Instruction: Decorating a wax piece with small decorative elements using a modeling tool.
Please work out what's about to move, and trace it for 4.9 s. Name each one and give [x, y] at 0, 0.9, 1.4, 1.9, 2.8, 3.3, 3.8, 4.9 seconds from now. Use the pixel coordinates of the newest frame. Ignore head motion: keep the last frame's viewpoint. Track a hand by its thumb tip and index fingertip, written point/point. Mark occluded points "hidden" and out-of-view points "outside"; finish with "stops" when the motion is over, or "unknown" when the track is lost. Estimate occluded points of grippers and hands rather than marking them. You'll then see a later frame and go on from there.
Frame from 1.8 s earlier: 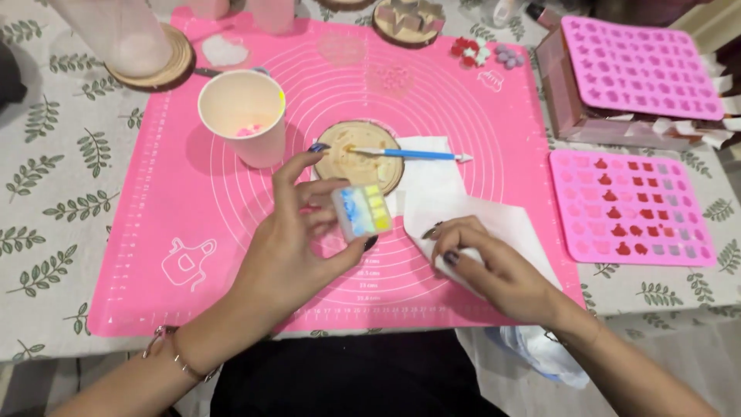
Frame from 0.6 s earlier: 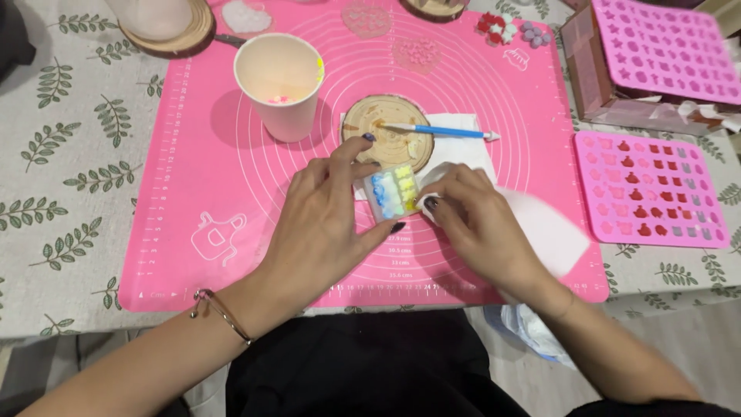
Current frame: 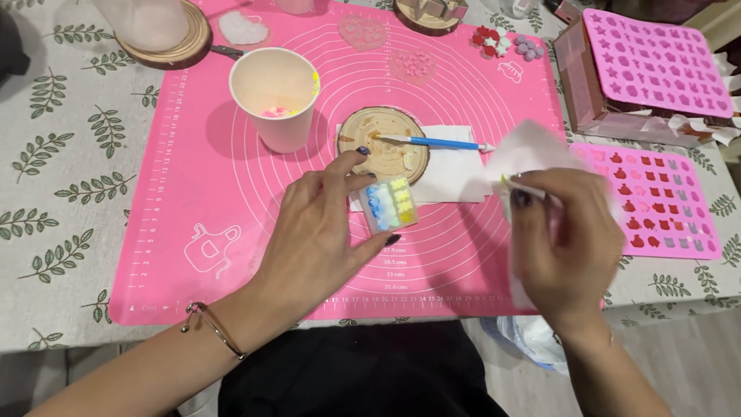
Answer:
small clear silicone mold with yellow and blue wax: [388, 205] [389, 207] [388, 206] [389, 206] hidden hidden [413, 190] [404, 205]
white tissue with yellow stain: [538, 174] [515, 245] [505, 239] [479, 238] [505, 263] [503, 266] [482, 266] [475, 240]
left hand: [387, 237]/[356, 152] [388, 236]/[359, 154] [387, 237]/[355, 151] [388, 239]/[355, 150] [451, 290]/[457, 191] [465, 248]/[463, 208] [431, 250]/[437, 173] [398, 243]/[378, 182]
right hand: [510, 196]/[509, 181] [421, 228]/[412, 213] [416, 232]/[408, 215] [485, 217]/[478, 208] [525, 236]/[504, 222] [552, 252]/[552, 201] [544, 250]/[533, 238] [454, 251]/[430, 224]

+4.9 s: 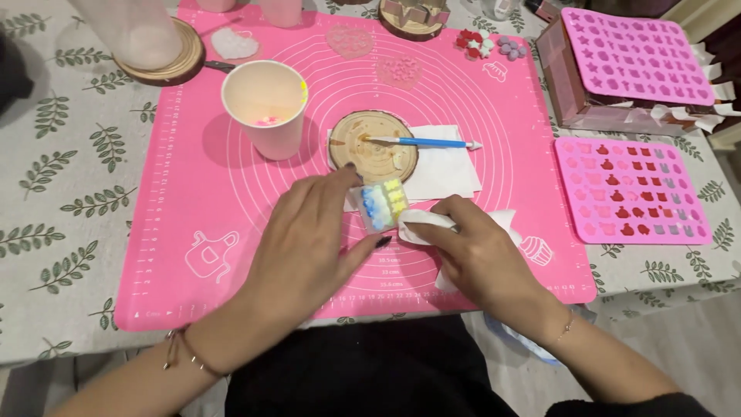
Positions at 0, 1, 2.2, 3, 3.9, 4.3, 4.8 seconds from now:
white tissue with yellow stain: [457, 235] [470, 228] [459, 229] [466, 221] [443, 229] [483, 227] [444, 227]
right hand: [439, 248]/[413, 222] [429, 250]/[409, 218] [424, 245]/[410, 219] [429, 249]/[405, 218] [415, 238]/[407, 218] [426, 241]/[409, 213] [419, 238]/[410, 217]

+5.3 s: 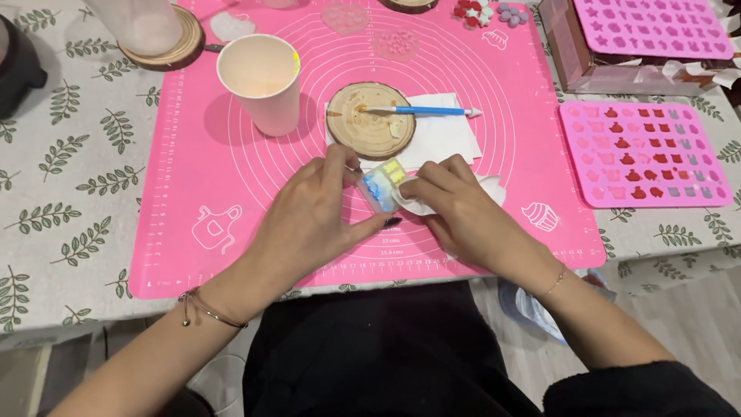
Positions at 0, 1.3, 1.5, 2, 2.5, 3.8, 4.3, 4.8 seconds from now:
small clear silicone mold with yellow and blue wax: [386, 185] [384, 180] [380, 178] [378, 179] [379, 179] [380, 176] [372, 144] [386, 105]
white tissue with yellow stain: [463, 195] [465, 179] [498, 177] [506, 204] [472, 205] [471, 188] [482, 194] [482, 194]
left hand: [385, 218]/[352, 165] [380, 213]/[347, 153] [380, 210]/[347, 151] [383, 213]/[352, 138] [382, 209]/[351, 144] [386, 212]/[349, 146] [388, 185]/[318, 116] [352, 90]/[338, 61]
right hand: [425, 221]/[403, 195] [443, 200]/[425, 176] [486, 171]/[475, 157] [488, 171]/[467, 168] [458, 187]/[444, 175] [467, 151]/[462, 142] [424, 153]/[398, 144] [429, 89]/[404, 95]

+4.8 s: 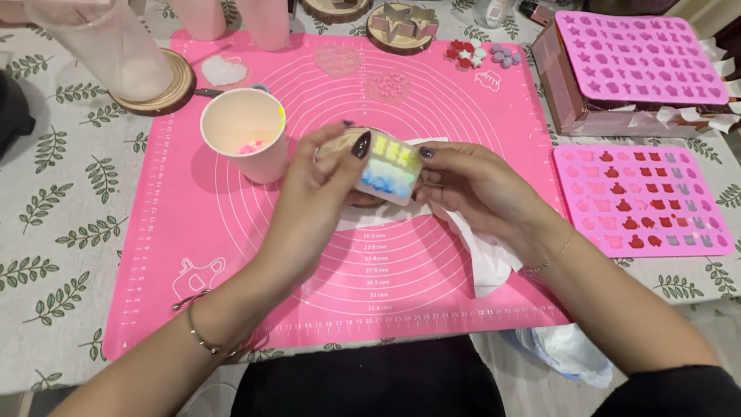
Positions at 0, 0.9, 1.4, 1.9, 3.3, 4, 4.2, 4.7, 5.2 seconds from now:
small clear silicone mold with yellow and blue wax: [389, 168] [385, 173] [388, 164] [394, 186] [366, 189] [352, 175] stops
blue modeling tool with white tips: [417, 166] [417, 166] [417, 166] [417, 166] [409, 152] [430, 110] [435, 142] [440, 151] [431, 185]
left hand: [355, 157]/[342, 126] [352, 158]/[343, 136] [353, 155]/[341, 134] [366, 170]/[345, 136] [338, 170]/[328, 145] [323, 165]/[320, 144] [325, 165]/[327, 144] [327, 165]/[319, 140] [329, 165]/[318, 142]
right hand: [431, 153]/[406, 156] [421, 157]/[395, 161] [429, 153]/[403, 155] [422, 161]/[401, 161] [439, 155]/[432, 134] [440, 138]/[441, 120] [442, 134]/[422, 119] [411, 158]/[396, 145] [407, 178]/[398, 166]

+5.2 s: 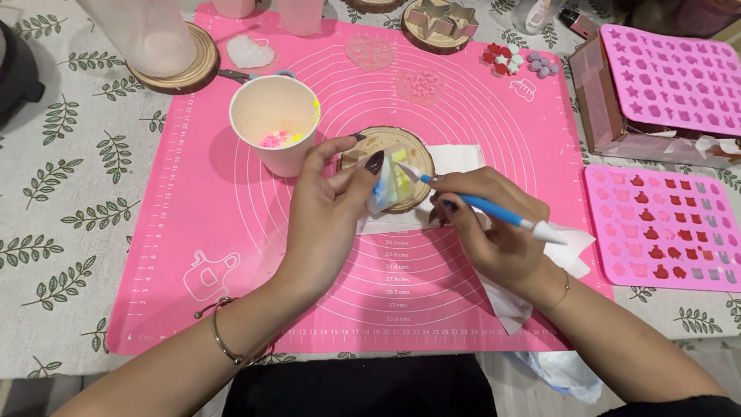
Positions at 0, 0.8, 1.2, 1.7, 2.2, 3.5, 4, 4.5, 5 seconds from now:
small clear silicone mold with yellow and blue wax: [391, 180] [391, 176] [399, 179] [412, 187] [408, 203] [403, 190] [416, 166] [317, 78] [280, 38]
blue modeling tool with white tips: [477, 203] [442, 234] [520, 183] [474, 154] [470, 161] [463, 166] [527, 133] [418, 100] [364, 17]
left hand: [367, 168]/[355, 141] [373, 174]/[362, 148] [372, 172]/[359, 147] [383, 177]/[368, 146] [389, 183]/[382, 157] [382, 174]/[373, 148] [386, 171]/[371, 120] [255, 91]/[239, 20] [223, 24]/[244, 41]
right hand: [451, 192]/[444, 178] [414, 222]/[418, 199] [477, 180]/[469, 167] [449, 173]/[443, 149] [442, 180]/[440, 155] [435, 189]/[435, 160] [494, 126]/[458, 117] [376, 98]/[345, 72] [323, 22]/[307, 8]

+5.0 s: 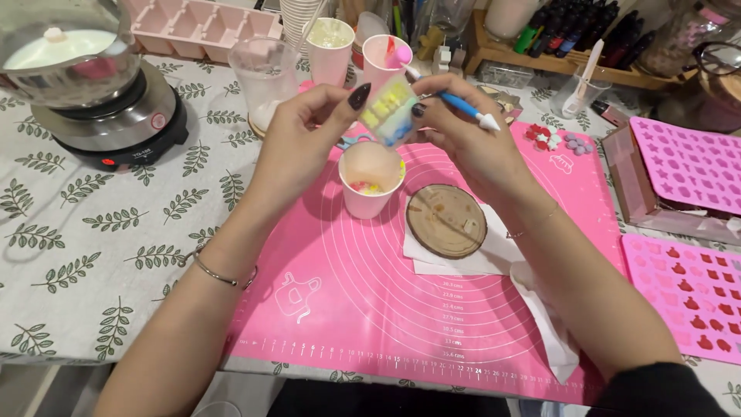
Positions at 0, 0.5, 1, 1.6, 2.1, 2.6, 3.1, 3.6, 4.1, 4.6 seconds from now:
small clear silicone mold with yellow and blue wax: [391, 111] [386, 116] [386, 119] [388, 111] [385, 119] [383, 125] [391, 129] stops
blue modeling tool with white tips: [454, 101] [443, 98] [438, 102] [447, 103] [442, 105] [439, 108] [445, 109] [445, 111] [451, 107] [450, 106]
left hand: [355, 101]/[361, 111] [361, 113]/[366, 112] [359, 117]/[365, 124] [380, 146]/[365, 97] [377, 151]/[364, 101] [366, 134]/[362, 104] [369, 135]/[363, 112] [368, 137]/[367, 119] [357, 125]/[362, 126] [347, 119]/[365, 126]
right hand: [426, 103]/[414, 93] [410, 115]/[403, 91] [408, 116]/[399, 88] [416, 114]/[408, 92] [409, 124]/[403, 95] [403, 126]/[399, 94] [405, 129]/[403, 100] [406, 131]/[404, 103] [413, 126]/[410, 97] [412, 123]/[406, 98]

